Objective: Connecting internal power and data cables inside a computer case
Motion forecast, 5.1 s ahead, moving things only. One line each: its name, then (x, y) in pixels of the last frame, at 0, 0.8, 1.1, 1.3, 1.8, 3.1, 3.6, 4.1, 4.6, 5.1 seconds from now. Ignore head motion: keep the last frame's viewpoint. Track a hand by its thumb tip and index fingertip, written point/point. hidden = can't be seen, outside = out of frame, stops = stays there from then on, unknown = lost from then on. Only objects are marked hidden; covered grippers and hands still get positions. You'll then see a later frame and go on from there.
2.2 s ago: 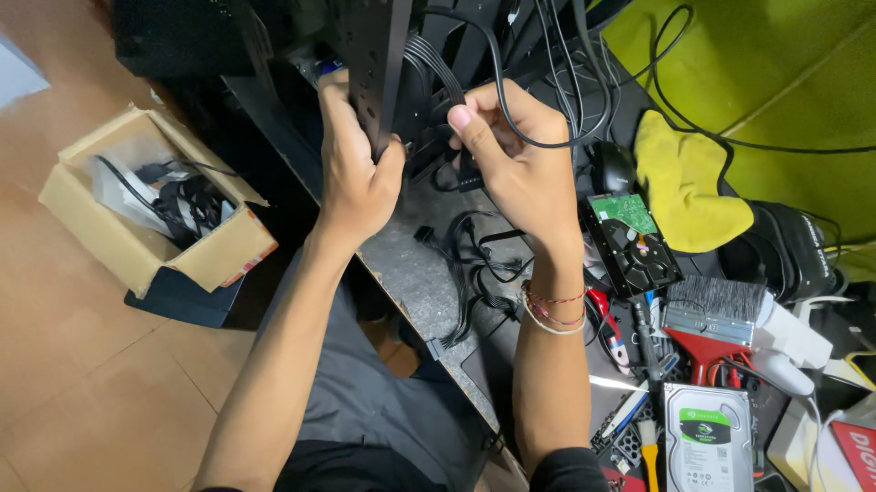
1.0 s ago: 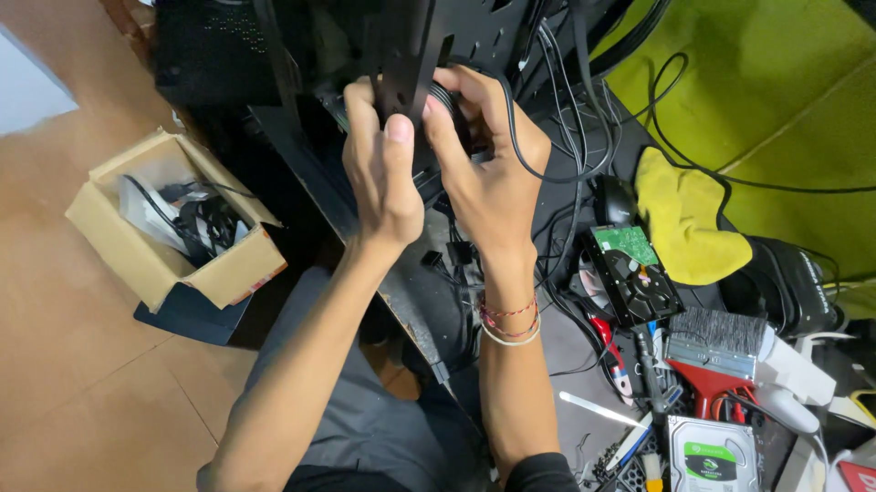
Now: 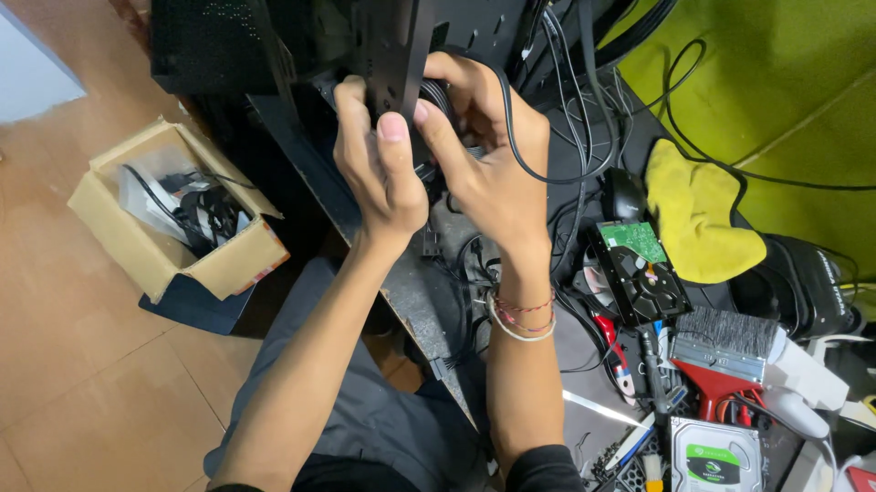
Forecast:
flat black ribbon cable with Molex connector: (438, 96) (465, 132) (467, 131) (489, 118) (491, 118) (472, 127) (453, 130) (453, 130) (436, 148) (432, 144)
flat black SATA power cable with several connectors: (461, 280) (461, 280) (461, 280) (461, 280) (461, 280) (461, 280) (461, 280) (469, 255) (477, 251) (473, 245)
left hand: (389, 121)/(400, 106) (388, 123)/(390, 104) (387, 123)/(392, 107) (388, 125)/(393, 108) (390, 126)/(392, 106) (425, 129)/(395, 115) (432, 141)/(393, 92) (451, 250)/(442, 241) (444, 204)/(449, 216) (433, 201)/(449, 216)
right hand: (420, 106)/(424, 70) (471, 166)/(464, 167) (475, 168)/(467, 164) (501, 133)/(492, 139) (511, 130)/(498, 142) (466, 174)/(481, 181) (468, 239)/(456, 189) (459, 199)/(458, 194) (493, 211)/(469, 215) (481, 214)/(482, 192)

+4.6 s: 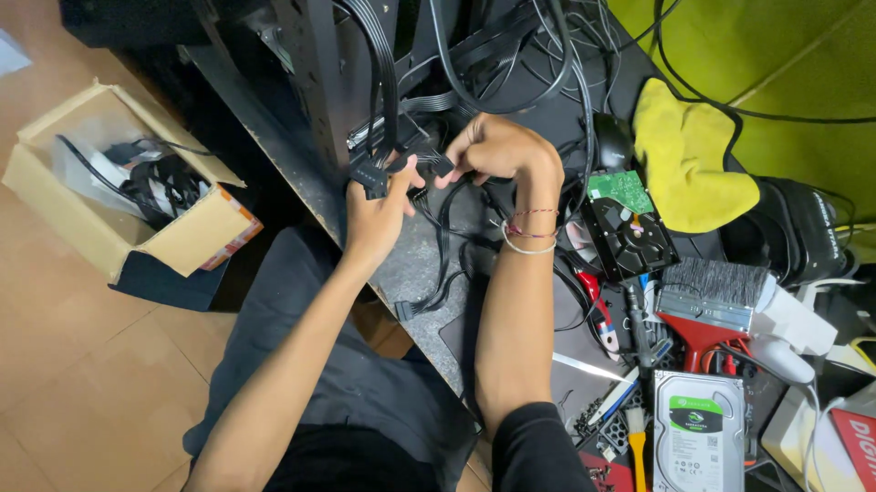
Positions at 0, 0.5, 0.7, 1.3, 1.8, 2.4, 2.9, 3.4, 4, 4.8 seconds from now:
flat black ribbon cable with Molex connector: (389, 96) (388, 92) (383, 96) (392, 79) (386, 87) (391, 74) stops
flat black SATA power cable with several connectors: (443, 212) (439, 206) (431, 203) (432, 206) (434, 203) (437, 221) (436, 218) (437, 216) (435, 223) (425, 217)
left hand: (407, 161)/(414, 175) (394, 159)/(416, 175) (384, 161)/(420, 169) (410, 168)/(427, 157) (400, 153)/(403, 129) (421, 177)/(413, 122) (406, 164)/(397, 123) (407, 143)/(414, 120) (412, 155)/(411, 113) (402, 151)/(409, 112)
right hand: (464, 167)/(438, 173) (451, 171)/(453, 147) (444, 177)/(456, 174) (433, 116)/(432, 138) (423, 114)/(421, 115) (426, 113)/(425, 110) (443, 153)/(430, 111) (412, 145)/(407, 136) (422, 111)/(416, 129) (423, 119)/(416, 124)

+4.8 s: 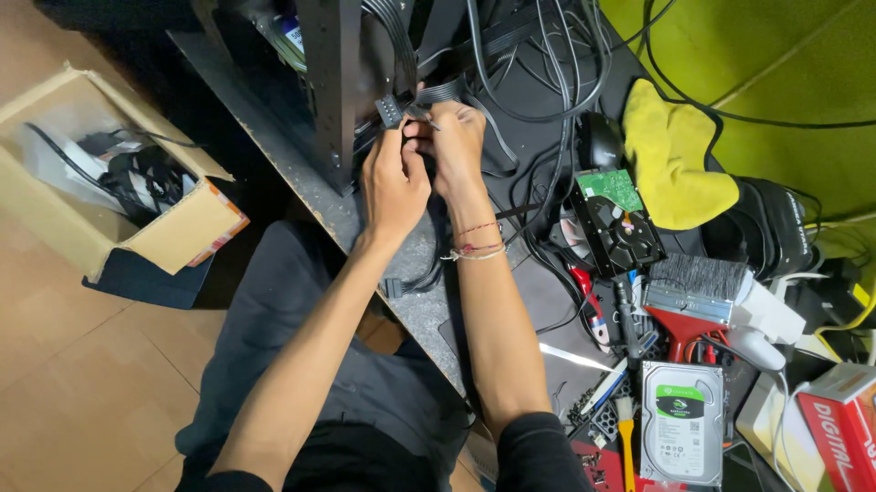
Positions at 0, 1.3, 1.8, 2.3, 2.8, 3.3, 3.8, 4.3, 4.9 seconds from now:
flat black SATA power cable with several connectors: (435, 216) (433, 235) (423, 221) (430, 198) (438, 241) (425, 233) (440, 243) (437, 222) (412, 233)
left hand: (404, 147)/(412, 108) (415, 226)/(437, 192) (423, 253)/(448, 200) (382, 247)/(381, 206) (424, 248)/(414, 219) (446, 250)/(416, 191) (409, 306)/(419, 244) (440, 236)/(425, 249) (423, 209)/(415, 248)
right hand: (425, 115)/(419, 121) (484, 170)/(455, 165) (437, 197)/(424, 184) (485, 179)/(455, 163) (425, 194)/(399, 211) (407, 218)/(419, 208) (446, 202)/(439, 193) (430, 175)/(426, 174) (389, 144)/(410, 162)

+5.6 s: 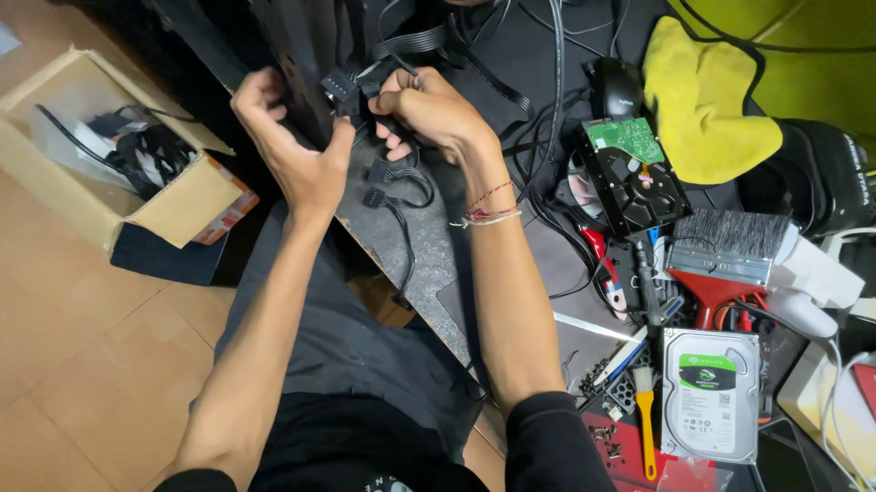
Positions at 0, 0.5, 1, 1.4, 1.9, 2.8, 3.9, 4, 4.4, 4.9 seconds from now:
left hand: (339, 124)/(274, 78) (329, 120)/(278, 59) (328, 113)/(280, 62) (331, 121)/(281, 62) (334, 121)/(280, 64) (339, 100)/(280, 63) (337, 110)/(279, 66) (335, 115)/(281, 66) (338, 101)/(281, 64) (344, 108)/(284, 65)
right hand: (372, 105)/(385, 109) (362, 104)/(368, 103) (365, 104)/(371, 103) (365, 108)/(370, 107) (366, 99)/(384, 103) (370, 98)/(392, 111) (365, 91)/(356, 121) (369, 89)/(364, 120) (360, 94)/(343, 121) (360, 96)/(371, 122)

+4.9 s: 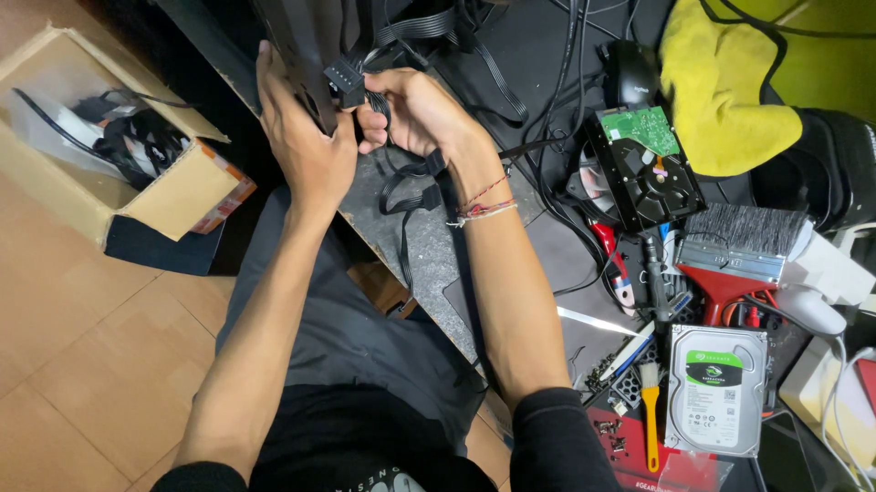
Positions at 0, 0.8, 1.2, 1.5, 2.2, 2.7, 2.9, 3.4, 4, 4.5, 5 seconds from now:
flat black SATA power cable with several connectors: (402, 178) (399, 177) (403, 175) (402, 176) (401, 170) (362, 160) (363, 161) (365, 162) (372, 168) stops
left hand: (344, 96)/(279, 50) (246, 36)/(251, 11) (281, 35)/outside (290, 59)/outside (348, 122)/(278, 57) (319, 93)/(255, 29) (329, 100)/(269, 23) (320, 106)/(269, 35) (312, 115)/(329, 124) (324, 100)/(306, 116) (315, 96)/(262, 47)
right hand: (361, 83)/(374, 112) (363, 79)/(361, 109) (367, 77)/(360, 111) (366, 77)/(366, 106) (362, 75)/(364, 103) (343, 54)/(328, 89) (350, 56)/(335, 87) (350, 53)/(344, 89) (344, 55)/(338, 93) (346, 55)/(340, 91) (349, 62)/(340, 87)

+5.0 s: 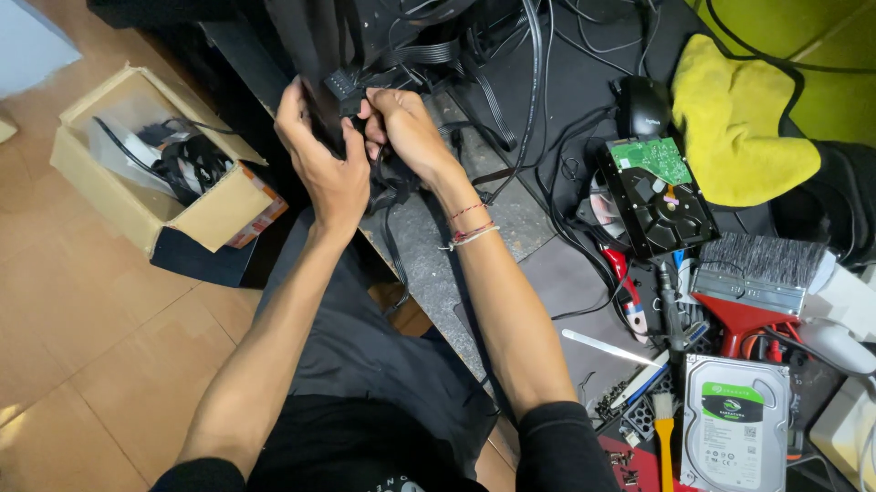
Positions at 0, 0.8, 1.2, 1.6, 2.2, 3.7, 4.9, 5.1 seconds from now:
flat black SATA power cable with several connectors: (390, 189) (427, 198) (421, 191) (393, 190) (390, 188) (394, 189) (387, 191) (387, 192)
right hand: (375, 96)/(365, 117) (402, 100)/(402, 144) (368, 115)/(374, 130) (359, 119)/(382, 126) (363, 105)/(387, 125) (435, 107)/(422, 116) (375, 119)/(386, 108) (376, 113)/(388, 107)

